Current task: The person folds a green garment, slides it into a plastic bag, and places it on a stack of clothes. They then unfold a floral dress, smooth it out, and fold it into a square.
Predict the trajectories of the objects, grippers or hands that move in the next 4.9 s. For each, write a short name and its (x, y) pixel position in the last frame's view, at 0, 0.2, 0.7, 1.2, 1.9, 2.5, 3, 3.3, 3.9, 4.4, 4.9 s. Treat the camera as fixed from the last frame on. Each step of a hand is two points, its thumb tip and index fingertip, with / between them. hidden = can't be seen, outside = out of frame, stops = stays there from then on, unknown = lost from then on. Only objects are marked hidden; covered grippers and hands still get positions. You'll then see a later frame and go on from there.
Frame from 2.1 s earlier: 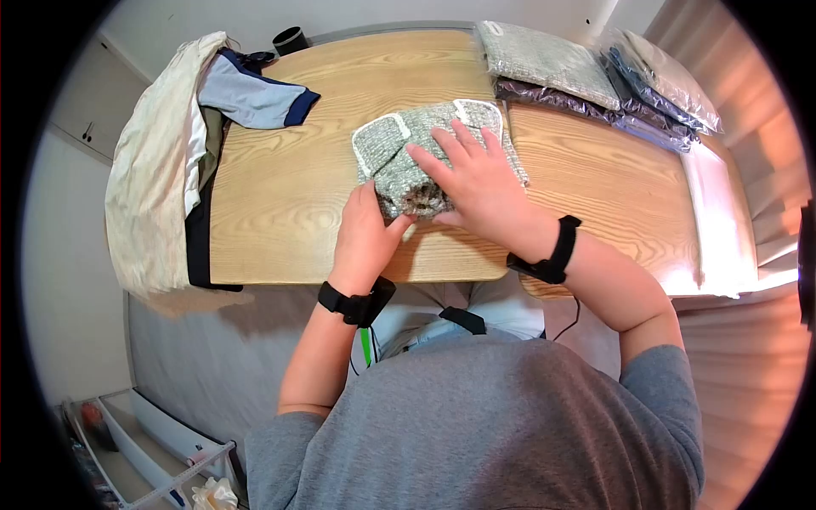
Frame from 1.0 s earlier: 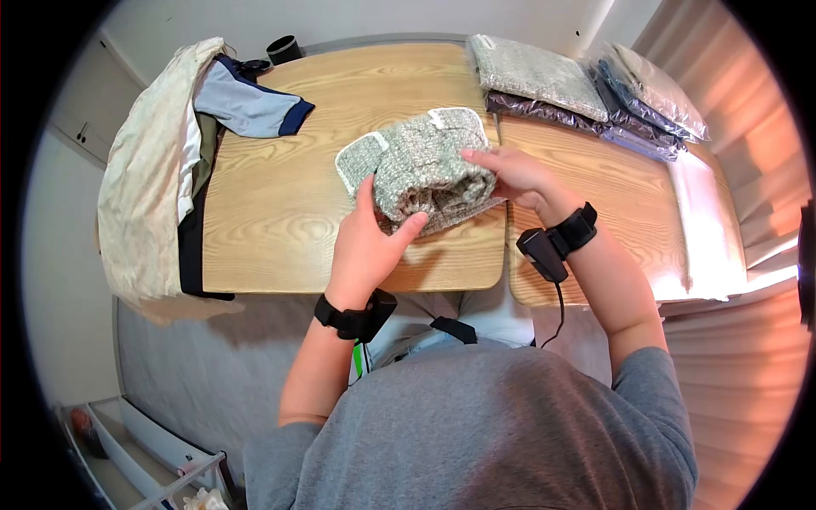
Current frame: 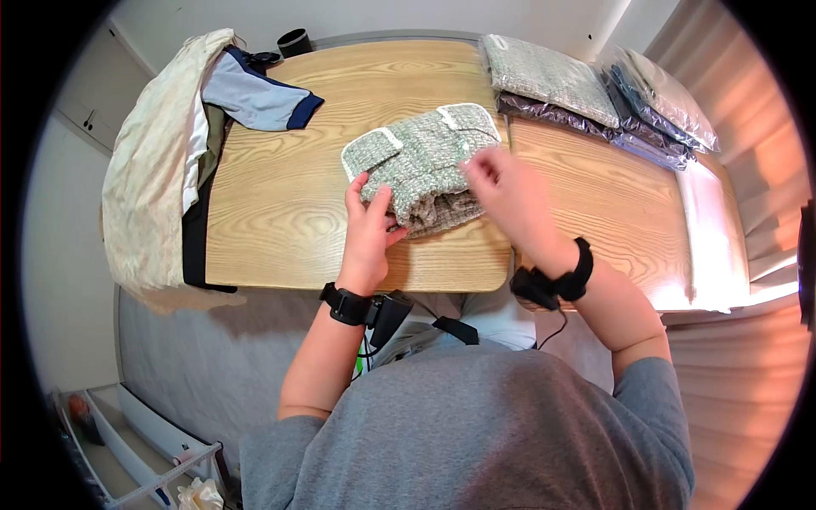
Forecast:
green tweed garment: (423, 166) (431, 162) (428, 165) (438, 167) (438, 167) (438, 167) (438, 167) (438, 167) (427, 173) (421, 167) (571, 203)
clear plastic bag: hidden hidden hidden hidden (721, 232) (726, 210) (585, 153) (427, 154) (338, 183) (336, 183) (385, 175)
left hand: (386, 186)/(376, 175) (392, 187)/(367, 170) (433, 215)/(442, 169) (425, 235)/(438, 182) (422, 236)/(435, 182) (424, 235)/(432, 180) (418, 193)/(422, 127) (333, 170)/(353, 157) (264, 221)/(260, 203) (272, 222)/(269, 202) (313, 204)/(303, 180)
right hand: (454, 181)/(476, 165) (405, 238)/(424, 196) (470, 166)/(462, 150) (572, 167)/(561, 145) (703, 241)/(705, 245) (724, 206)/(720, 205) (535, 154)/(527, 165) (353, 216)/(348, 219) (489, 166)/(464, 203) (455, 158)/(453, 158) (614, 218)/(602, 198)

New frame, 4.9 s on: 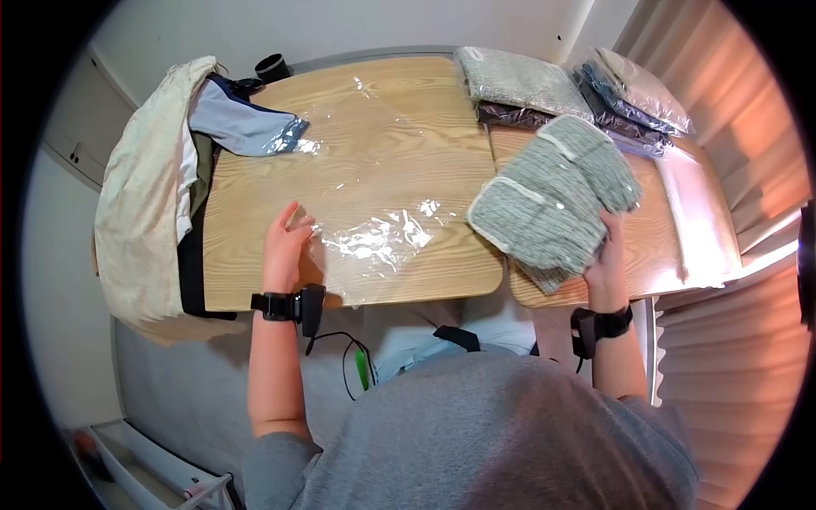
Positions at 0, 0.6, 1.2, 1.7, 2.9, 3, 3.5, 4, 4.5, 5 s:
green tweed garment: (556, 200) (557, 236) (508, 249) (502, 259) (460, 280) (461, 277) (461, 261) (457, 219) (442, 219) (411, 212)
clear plastic bag: (376, 191) (394, 181) (379, 181) (384, 180) (401, 169) (398, 168) (389, 169) (384, 179) (378, 185) (377, 194)
left hand: (308, 225)/(296, 202) (401, 277)/(393, 244) (396, 268)/(398, 237) (393, 267)/(399, 235) (375, 232)/(368, 183) (365, 235)/(374, 193) (352, 249)/(362, 211) (374, 255)/(377, 210) (363, 262)/(368, 218) (468, 317)/(468, 281)
right hand: (598, 209)/(585, 191) (611, 245)/(590, 228) (569, 248)/(546, 230) (560, 252)/(535, 237) (503, 247)/(480, 249) (501, 242)/(477, 245) (508, 232)/(481, 230) (508, 203)/(488, 197) (481, 209)/(466, 204) (450, 202)/(424, 203)

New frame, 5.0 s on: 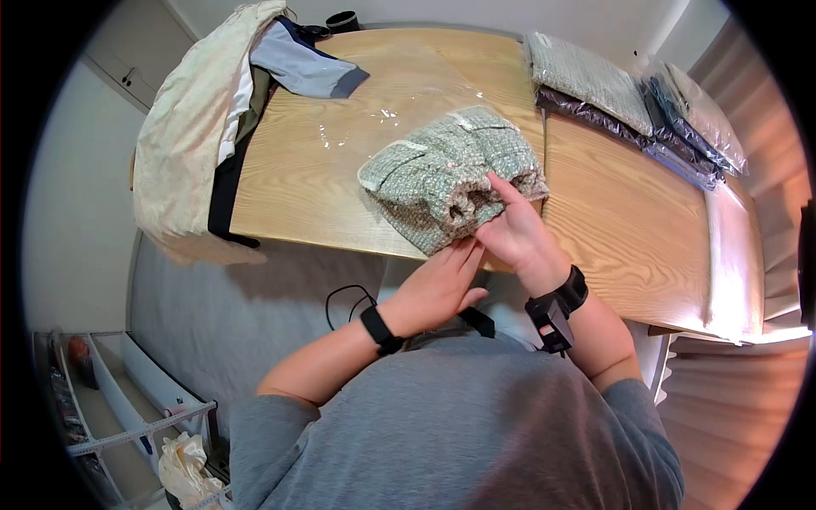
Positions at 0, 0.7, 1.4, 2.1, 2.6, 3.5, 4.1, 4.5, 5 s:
green tweed garment: (451, 176) (437, 151) (431, 160) (431, 146) (425, 134) (409, 105) (413, 107) (415, 107) (409, 139)
clear plastic bag: (418, 147) (427, 139) (412, 146) (432, 148) (430, 151) (422, 151) (427, 160) (427, 157) (424, 195)
left hand: (482, 290)/(491, 253) (463, 212)/(447, 191) (464, 242)/(441, 207) (447, 266)/(440, 222) (458, 276)/(445, 231) (434, 293)/(440, 250) (354, 119)/(354, 154) (373, 151)/(356, 155) (326, 200)/(325, 185)
right hand: (490, 169)/(464, 166) (462, 157)/(442, 155) (461, 169)/(442, 167) (452, 154)/(440, 150) (437, 143)/(428, 146) (415, 104)/(410, 111) (489, 92)/(510, 121) (483, 138)/(500, 142) (537, 196)/(526, 156)

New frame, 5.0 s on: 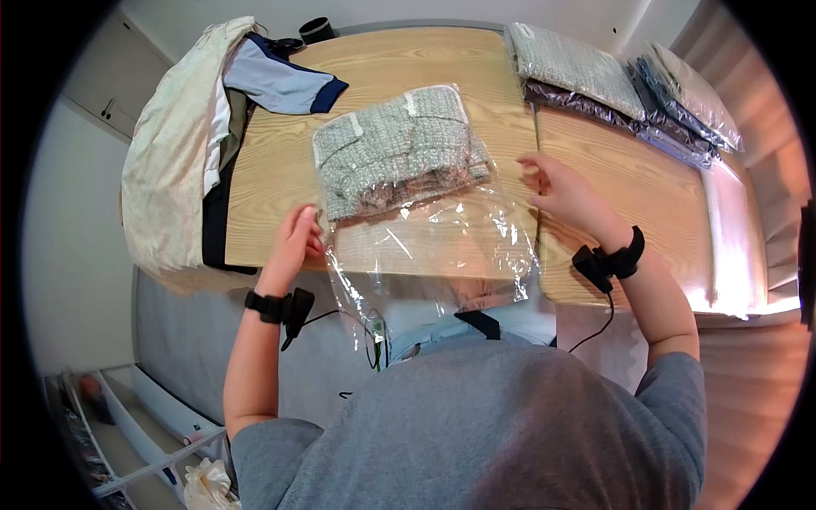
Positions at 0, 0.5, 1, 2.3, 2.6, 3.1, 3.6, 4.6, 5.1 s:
green tweed garment: (398, 153) (398, 153) (396, 165) (397, 182) (387, 181) (391, 176) (391, 176) (395, 178) (370, 156)
clear plastic bag: (418, 207) (413, 197) (404, 184) (406, 183) (396, 183) (395, 177) (395, 177) (400, 181) (368, 151)
left hand: (318, 223)/(315, 206) (339, 248)/(359, 226) (317, 239)/(322, 239) (311, 225)/(319, 243) (286, 231)/(296, 242) (388, 213)/(388, 168) (390, 211)/(390, 172) (321, 233)/(326, 215) (281, 186)/(280, 159)
right hand: (536, 197)/(521, 157) (509, 206)/(473, 190) (513, 188)/(505, 192) (391, 218)/(389, 179) (401, 189)/(402, 155) (406, 188)/(404, 157) unknown

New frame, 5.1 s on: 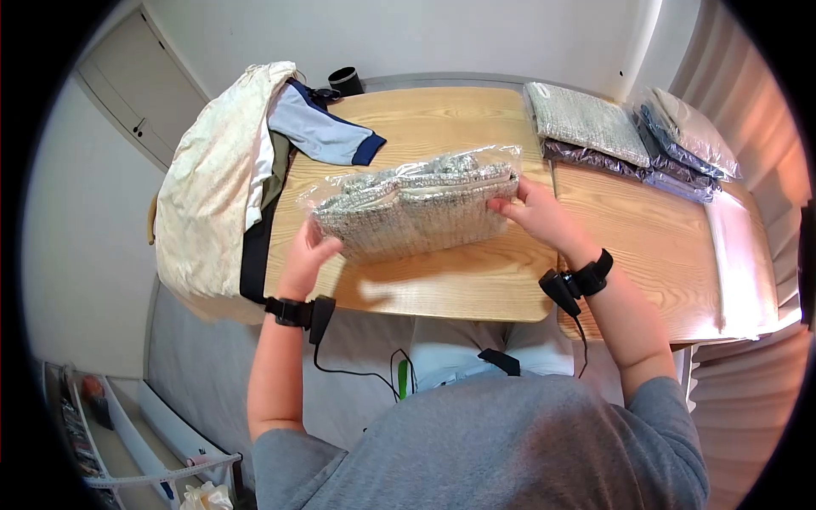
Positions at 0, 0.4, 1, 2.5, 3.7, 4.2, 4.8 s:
green tweed garment: (416, 209) (416, 204) (464, 259) stops
clear plastic bag: (414, 205) (415, 202) (464, 259) stops
left hand: (337, 229)/(334, 205) (354, 233)/(351, 218) (401, 261)/(385, 268) (461, 292)/(461, 236) (450, 301)/(459, 255) (385, 244)/(377, 213) (397, 243)/(397, 244)
right hand: (489, 206)/(489, 183) (486, 210)/(487, 187) (523, 238)/(541, 240) (479, 280)/(468, 243) (474, 292)/(468, 254) (533, 244)/(539, 203) (523, 228)/(518, 231)

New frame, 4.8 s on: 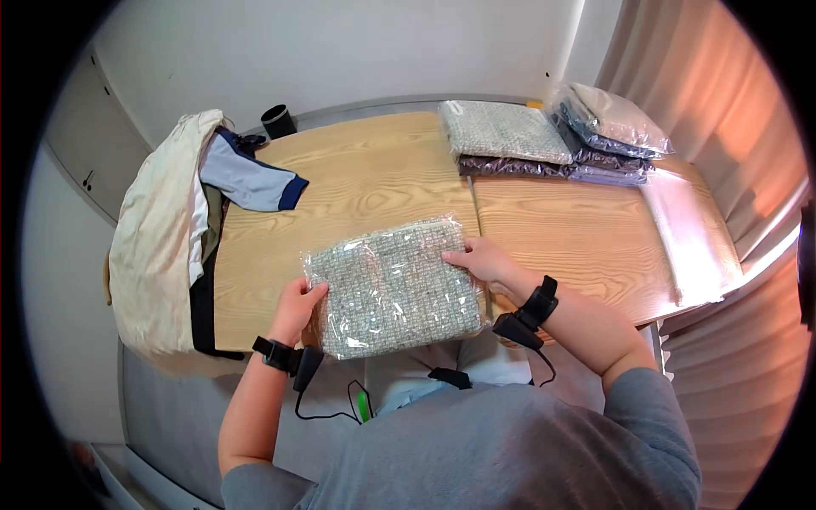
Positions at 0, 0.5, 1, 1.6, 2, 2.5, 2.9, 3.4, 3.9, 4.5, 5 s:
green tweed garment: (393, 287) (405, 273) (410, 263) (422, 253) (497, 86) (509, 115) stops
clear plastic bag: (393, 287) (405, 273) (410, 263) (422, 253) (497, 86) (509, 115) stops
cream floral dress: (156, 242) (156, 242) (156, 242) (156, 242) (156, 242) (156, 242) (156, 242) (156, 242) (149, 244) (147, 212) (269, 270)
left hand: (325, 282)/(326, 284) (334, 281)/(340, 277) (352, 284)/(351, 269) (315, 293)/(342, 300) (342, 298)/(352, 307) (344, 298)/(353, 307) (345, 299)/(354, 308) (304, 287)/(318, 284) (186, 304)/(175, 299) (142, 247)/(143, 255) (384, 382)/(398, 344)
right hand: (442, 249)/(439, 252) (454, 224)/(450, 232) (440, 345)/(434, 347) (457, 239)/(441, 229) (522, 89)/(509, 85) (532, 115)/(518, 117) (540, 130)/(527, 138) (432, 209)/(427, 211) (431, 207)/(425, 209) (424, 210)/(420, 213) (392, 239)/(368, 267)

